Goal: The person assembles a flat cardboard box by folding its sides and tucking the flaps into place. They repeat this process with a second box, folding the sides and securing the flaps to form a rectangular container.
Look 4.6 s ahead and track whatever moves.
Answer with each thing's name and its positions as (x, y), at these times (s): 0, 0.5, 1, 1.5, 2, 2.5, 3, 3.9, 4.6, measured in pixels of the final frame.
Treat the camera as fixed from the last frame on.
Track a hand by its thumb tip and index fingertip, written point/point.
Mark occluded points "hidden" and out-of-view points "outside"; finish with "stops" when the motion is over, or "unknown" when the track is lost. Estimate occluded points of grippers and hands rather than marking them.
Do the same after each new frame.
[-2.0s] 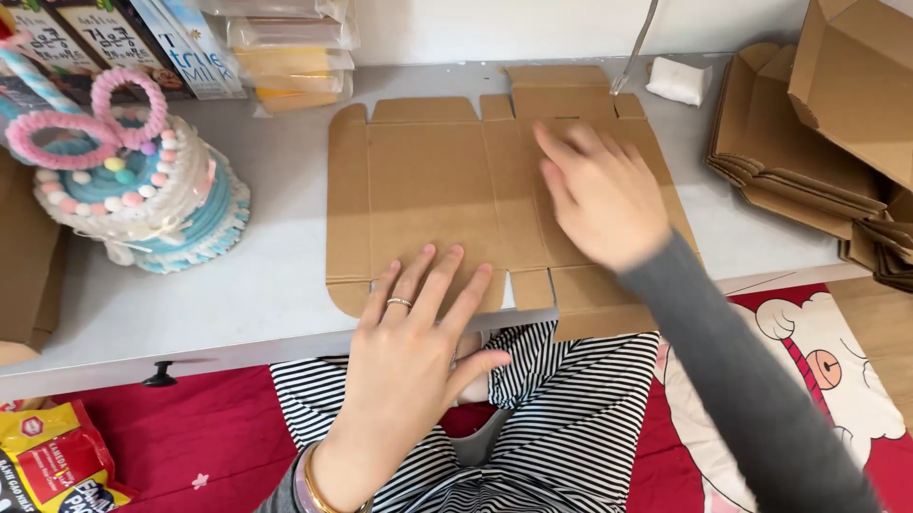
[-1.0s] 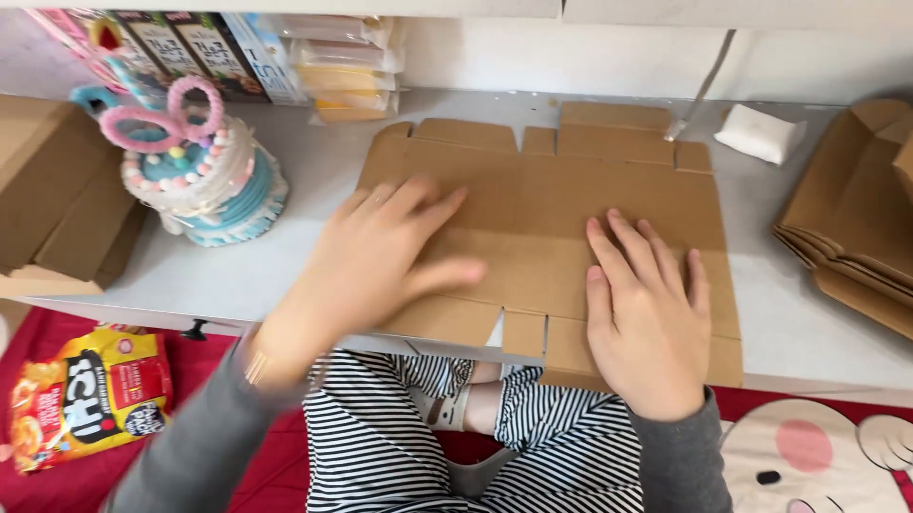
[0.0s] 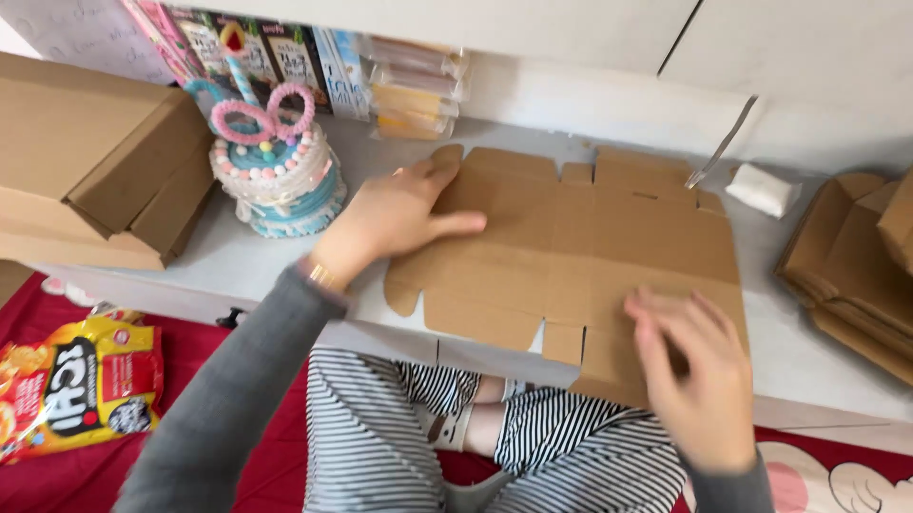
brown cardboard mailer box: (571, 264) (570, 279) (711, 321) (614, 356) (559, 280) (555, 265) (542, 289) (550, 269) (561, 262)
left hand: (484, 226)/(456, 166) (393, 344)/(405, 275) (311, 160)/(323, 113) (497, 151)/(415, 184) (505, 109)/(478, 120) (524, 157)/(505, 97) (601, 243)/(592, 174) (535, 198)/(478, 184) (517, 389)/(503, 373)
right hand: (637, 333)/(624, 312) (688, 404)/(682, 370) (872, 510)/outside outside/(829, 492) (754, 390)/(721, 400) (734, 331)/(738, 294) (735, 346)/(741, 296) (736, 340)/(740, 295) (569, 384)/(548, 355)

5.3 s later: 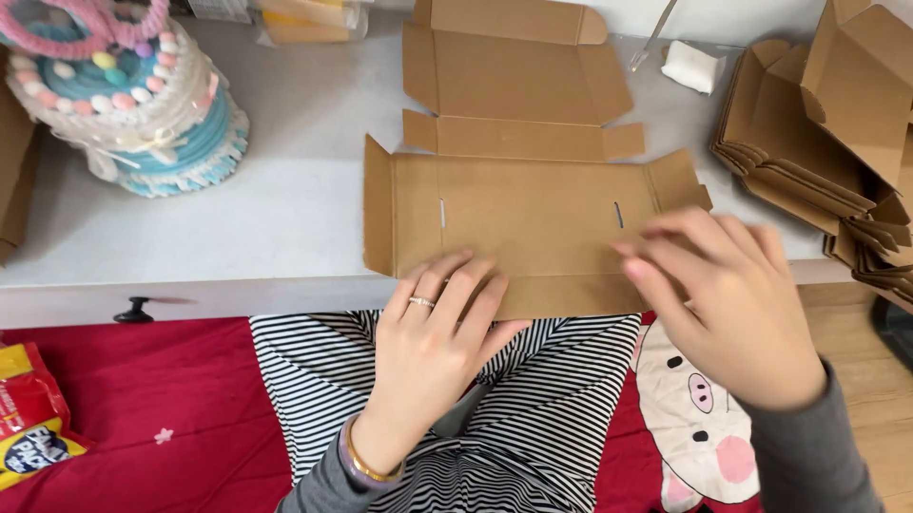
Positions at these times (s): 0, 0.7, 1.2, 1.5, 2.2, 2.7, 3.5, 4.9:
brown cardboard mailer box: (525, 168) (519, 161) (515, 169) (521, 166) (514, 173) (511, 171) (527, 165) (515, 153)
left hand: (525, 313)/(498, 279) (465, 272)/(494, 254) (471, 261)/(491, 258) (507, 314)/(484, 256) (453, 100)/(429, 84) (461, 53)/(425, 40) (467, 279)/(426, 220) (413, 198)/(377, 165)
right hand: (628, 267)/(616, 248) (607, 184)/(591, 168) (471, 155)/(468, 120) (597, 155)/(586, 128) (593, 96)/(586, 121) (594, 64)/(578, 50) (639, 230)/(611, 220) (662, 161)/(627, 164)

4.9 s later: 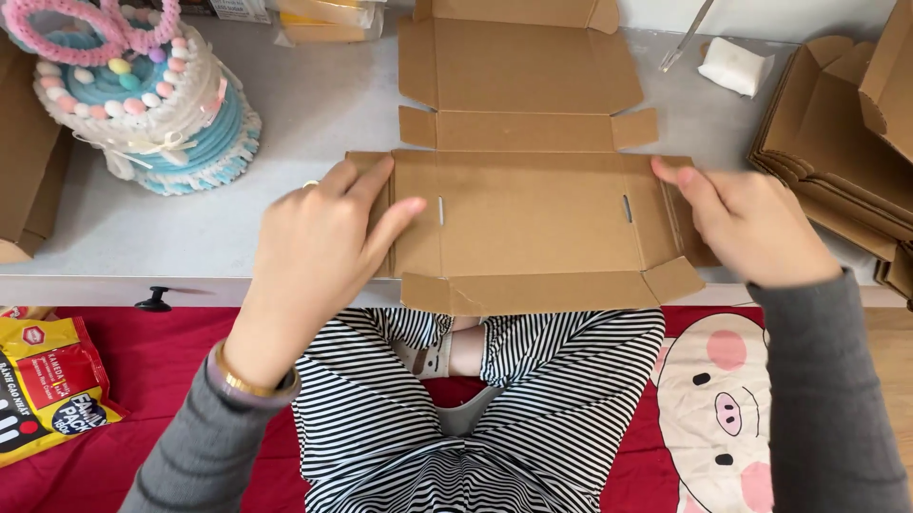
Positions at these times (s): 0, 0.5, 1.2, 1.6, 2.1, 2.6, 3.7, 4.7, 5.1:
brown cardboard mailer box: (528, 160) (530, 157) (537, 150) (544, 138) (550, 114) (554, 120) (547, 151) (553, 146) (561, 150)
left hand: (418, 204)/(383, 170) (444, 342)/(382, 201) (452, 259)/(391, 192) (453, 239)/(384, 114) (455, 189)/(410, 62) (468, 220)/(456, 75) (444, 303)/(474, 118) (496, 274)/(501, 122) (509, 277)/(514, 131)
right hand: (690, 173)/(653, 172) (697, 292)/(680, 201) (672, 244)/(749, 156) (685, 243)/(749, 125) (704, 189)/(709, 59) (681, 207)/(683, 66) (643, 280)/(625, 132) (615, 246)/(625, 112) (644, 173)/(625, 106)

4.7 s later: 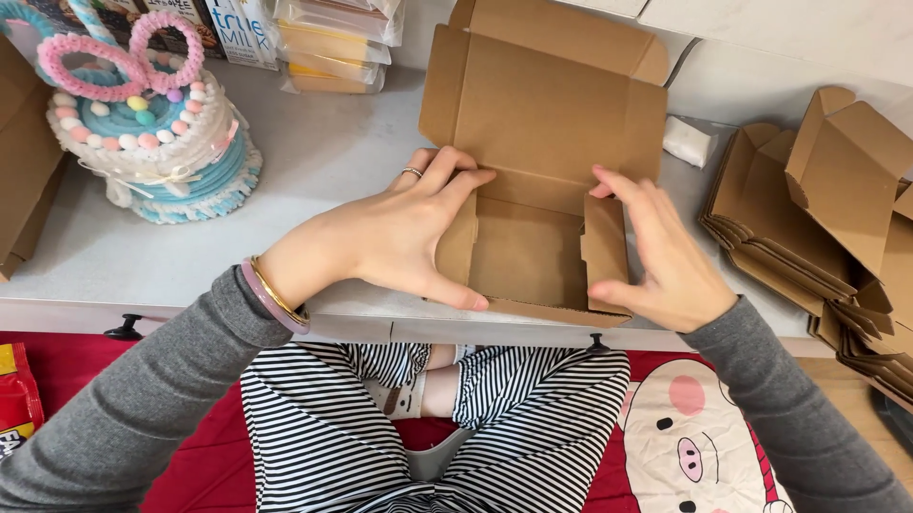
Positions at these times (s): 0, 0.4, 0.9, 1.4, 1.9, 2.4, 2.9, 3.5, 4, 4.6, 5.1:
left hand: (480, 314)/(489, 175) (493, 318)/(500, 183) (452, 223)/(456, 172) (451, 218)/(461, 177) (444, 220)/(459, 184) (456, 225)/(432, 187) (438, 230)/(437, 153) (461, 215)/(435, 167) (450, 198)/(431, 193) (464, 302)/(427, 240) (453, 349)/(429, 249)
right hand: (588, 292)/(597, 174) (614, 228)/(597, 169) (610, 226)/(599, 168) (604, 234)/(602, 163) (608, 244)/(617, 230) (612, 248)/(600, 225) (601, 263)/(610, 218) (598, 266)/(621, 218) (600, 264)/(612, 213) (623, 220)/(615, 234) (629, 350)/(631, 269)

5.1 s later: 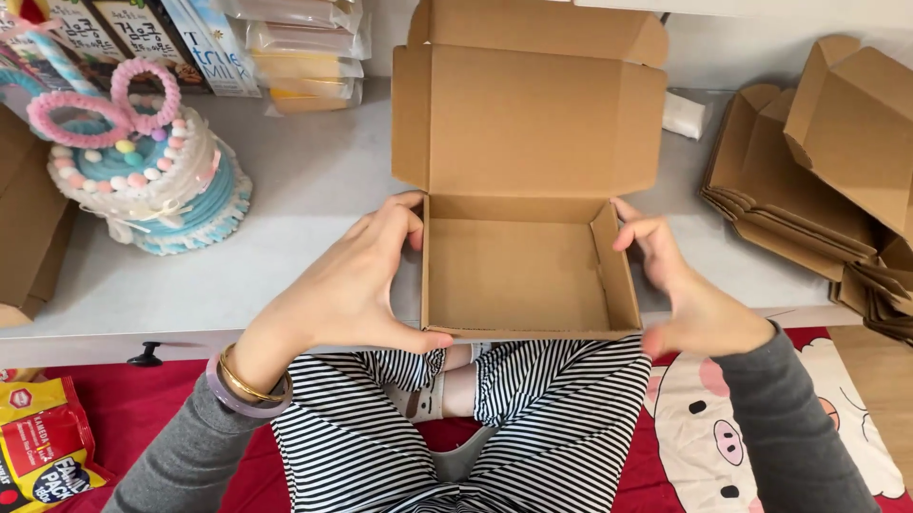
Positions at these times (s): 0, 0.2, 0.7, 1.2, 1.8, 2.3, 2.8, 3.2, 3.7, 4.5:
brown cardboard mailer box: (525, 207) (526, 207) (524, 219) (523, 207) (520, 217) (511, 213) (524, 225) (532, 256) (533, 295) (558, 241)
left hand: (446, 350)/(414, 254) (446, 355)/(411, 257) (450, 357)/(414, 260) (449, 357)/(413, 266) (450, 362)/(420, 201) (450, 364)/(429, 198) (454, 363)/(395, 176) (451, 370)/(423, 217) (448, 356)/(414, 259) (511, 293)/(420, 169)
right hand: (627, 336)/(622, 253) (582, 350)/(605, 255) (585, 365)/(596, 237) (455, 254)/(443, 198) (573, 211)/(572, 179) (538, 132)/(547, 100) (633, 200)/(714, 110) (631, 269)/(697, 190) (599, 351)/(635, 272) (641, 270)/(681, 229)

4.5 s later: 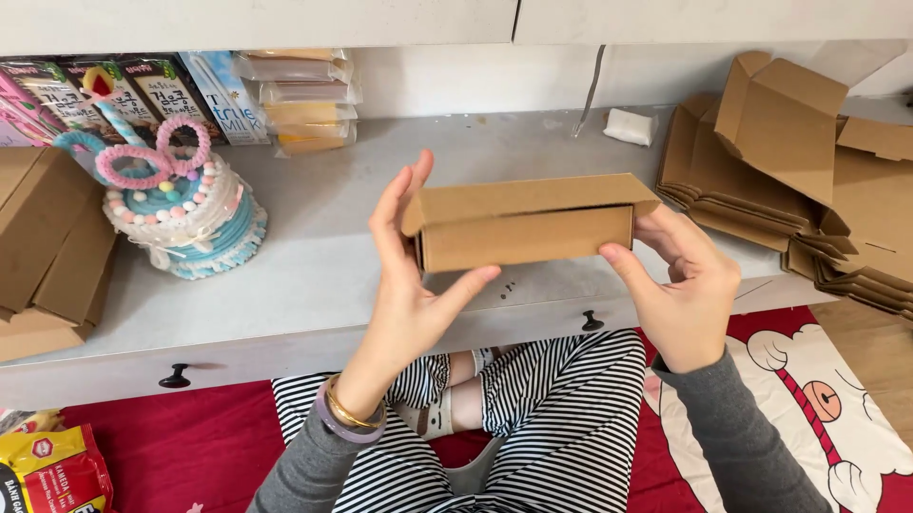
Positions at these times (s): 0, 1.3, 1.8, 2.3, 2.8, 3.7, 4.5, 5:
brown cardboard mailer box: (528, 225) (528, 224) (529, 253) (495, 281) (569, 292) (584, 312) (516, 297) (579, 301)
left hand: (493, 268)/(409, 172) (443, 224)/(427, 176) (450, 279)/(448, 262) (586, 319)/(601, 324) (449, 318)/(456, 307) (509, 359)/(524, 336) (528, 344)/(564, 340) (475, 339)/(476, 307)
right hand: (603, 247)/(631, 208) (613, 229)/(651, 182) (620, 267)/(631, 269) (612, 317)/(608, 334) (675, 316)/(678, 338) (625, 311)/(660, 340) (613, 325)/(641, 361) (640, 305)/(670, 292)

